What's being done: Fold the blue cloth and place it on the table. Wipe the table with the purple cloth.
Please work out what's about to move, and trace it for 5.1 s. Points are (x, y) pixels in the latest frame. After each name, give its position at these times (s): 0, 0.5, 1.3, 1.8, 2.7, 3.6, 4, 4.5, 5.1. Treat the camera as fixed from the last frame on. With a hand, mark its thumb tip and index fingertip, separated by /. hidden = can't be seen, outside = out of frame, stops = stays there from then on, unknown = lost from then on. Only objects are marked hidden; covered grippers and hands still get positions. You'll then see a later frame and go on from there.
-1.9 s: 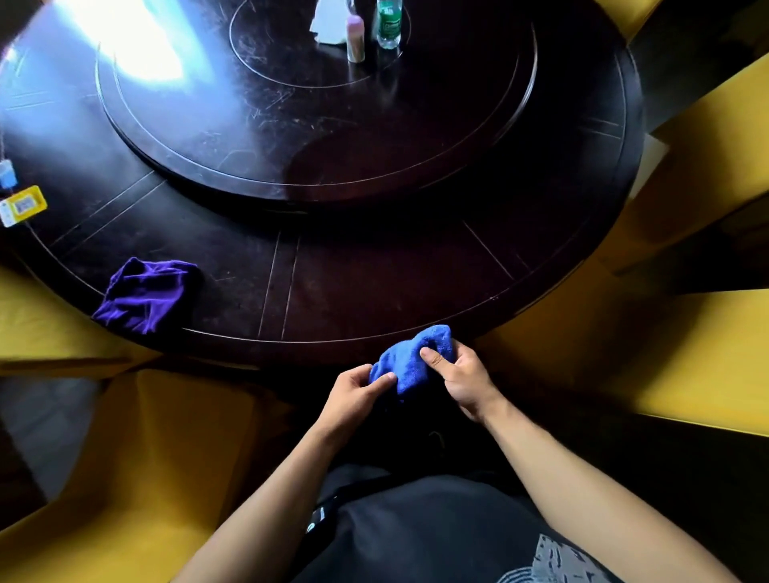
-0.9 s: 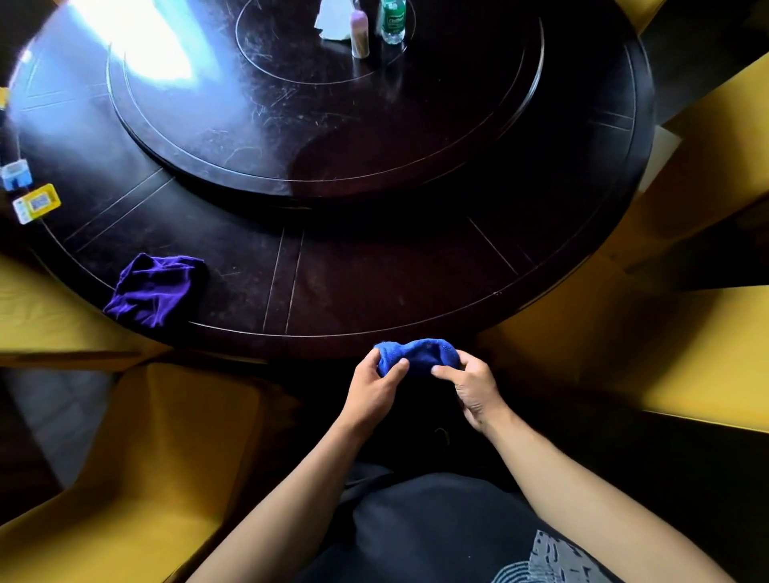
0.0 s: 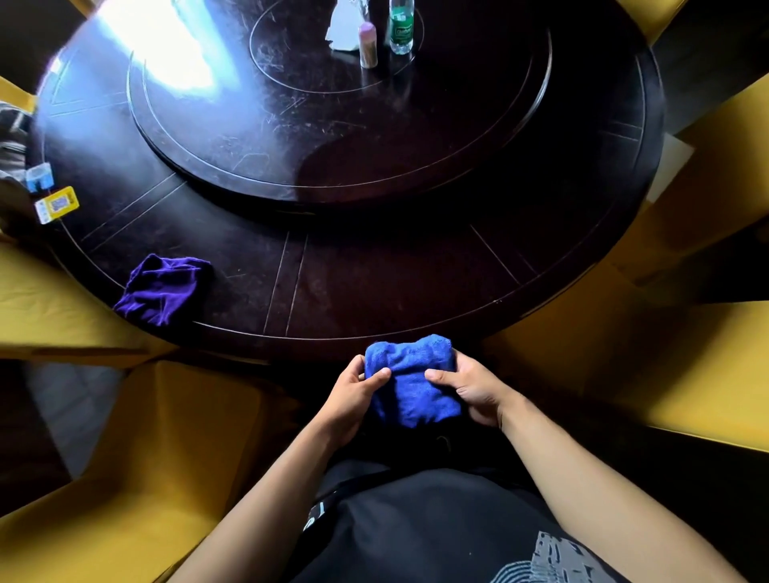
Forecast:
blue cloth: (411, 379) (373, 370) (242, 298) (234, 304) (221, 313) (240, 302) stops
purple cloth: (162, 288) (162, 288) (162, 288) (162, 288) (165, 287) (180, 284) (263, 256) (342, 263) (336, 260)
left hand: (390, 372)/(385, 368) (346, 374)/(350, 353) (217, 304)/(223, 280) (204, 312)/(206, 296) (151, 317)/(152, 310) (160, 288)/(158, 295) (239, 258)/(232, 258) (309, 255)/(297, 264) (271, 247)/(273, 227)
right hand: (425, 377)/(419, 358) (391, 370)/(381, 345) (258, 311)/(255, 286) (248, 305)/(255, 297) (220, 294)/(226, 280) (179, 278)/(177, 278) (272, 251)/(269, 244) (360, 250)/(368, 236) (326, 251)/(337, 246)

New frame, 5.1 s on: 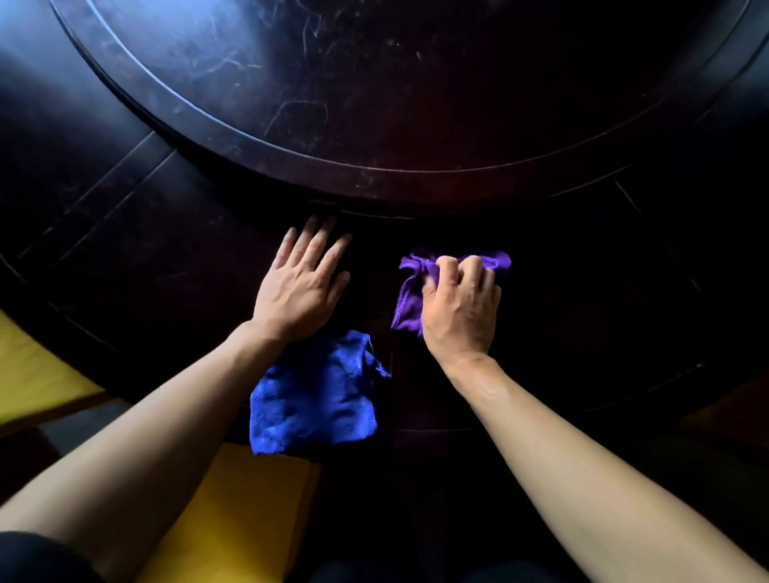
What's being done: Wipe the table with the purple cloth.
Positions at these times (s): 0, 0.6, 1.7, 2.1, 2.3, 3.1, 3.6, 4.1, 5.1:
purple cloth: (435, 284) (498, 277) (454, 359) (433, 368) (465, 389) (712, 298) (656, 294) (590, 347) (588, 335)
left hand: (341, 272)/(339, 234) (333, 269)/(339, 234) (333, 270)/(338, 234) (362, 265)/(357, 244) (439, 285)/(442, 261) (557, 274)/(553, 243) (552, 270)/(553, 239) stops
right hand: (431, 279)/(447, 271) (495, 277)/(509, 271) (477, 354)/(487, 348) (411, 397)/(421, 387) (488, 400)/(497, 387) (727, 297)/(736, 294) (713, 291)/(704, 283) (616, 355)/(607, 347) (600, 351)/(591, 338)

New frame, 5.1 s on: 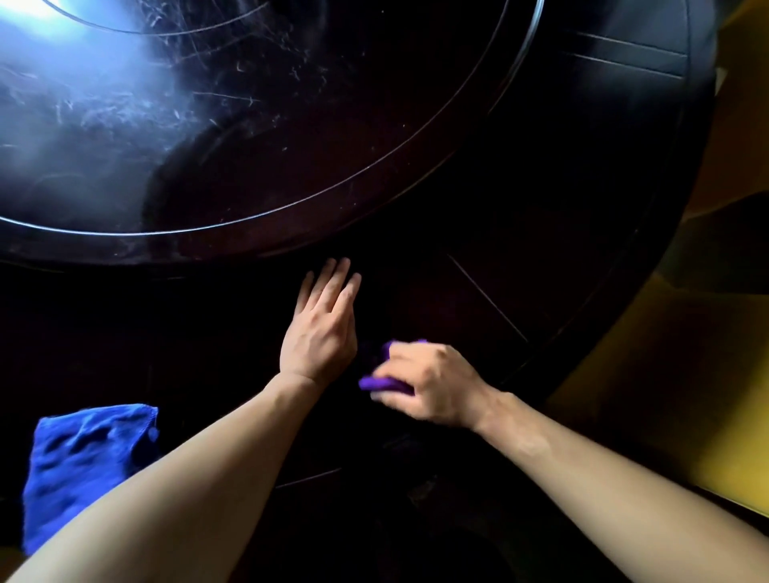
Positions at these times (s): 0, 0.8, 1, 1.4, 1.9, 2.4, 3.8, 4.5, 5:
purple cloth: (387, 370) (390, 415) (406, 356) (308, 281) (342, 140) (293, 123) (325, 153) (137, 222) (183, 313)
left hand: (343, 307)/(348, 276) (304, 328)/(311, 315) (250, 323)/(254, 316) (137, 229)/(135, 206) (123, 180)/(109, 146) (102, 177)/(103, 142) (80, 180)/(91, 146) (40, 160)/(66, 154) (105, 312)/(96, 279)
right hand: (377, 391)/(377, 376) (413, 395)/(420, 378) (378, 383)/(389, 370) (319, 245)/(328, 240) (337, 111)/(357, 120) (292, 92)/(313, 106) (317, 139)/(335, 139) (134, 235)/(145, 220) (177, 343)/(184, 324)

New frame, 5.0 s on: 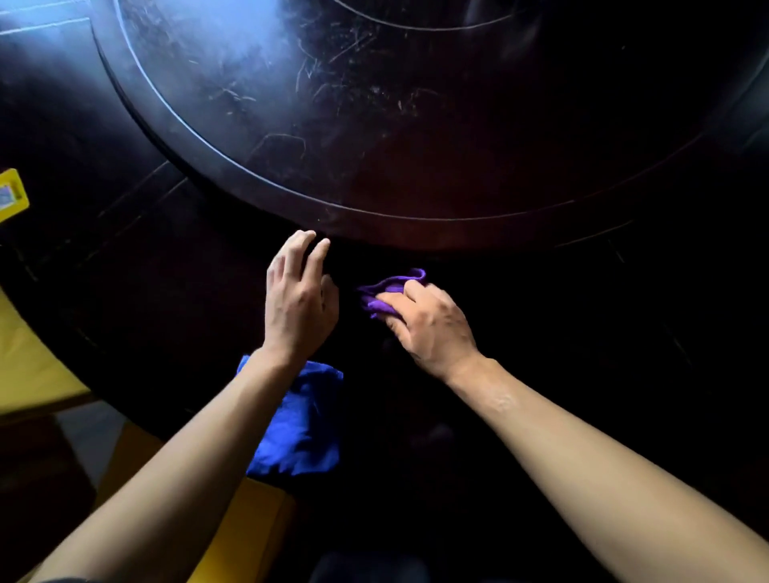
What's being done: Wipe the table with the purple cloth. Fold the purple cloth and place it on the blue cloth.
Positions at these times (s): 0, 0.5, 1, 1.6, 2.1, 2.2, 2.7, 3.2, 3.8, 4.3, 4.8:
purple cloth: (389, 296) (469, 339) (466, 524) (571, 564) outside outside (505, 540) (489, 535) (497, 531) (491, 541) (465, 512)
left hand: (323, 278)/(321, 247) (356, 318)/(342, 281) (397, 396)/(385, 354) (557, 567)/(558, 562) outside outside (483, 570)/(491, 519) (467, 552)/(487, 562) (471, 561)/(483, 539) (476, 566)/(496, 530) (402, 512)/(466, 549)
right hand: (385, 323)/(383, 306) (471, 342)/(471, 323) (477, 550)/(466, 526) (589, 548)/(576, 522) (563, 570)/(552, 543) (564, 567)/(553, 542) (538, 517)/(519, 550) (522, 512)/(505, 511) (529, 518)/(511, 534) (541, 503)/(491, 526) (453, 480)/(440, 494)

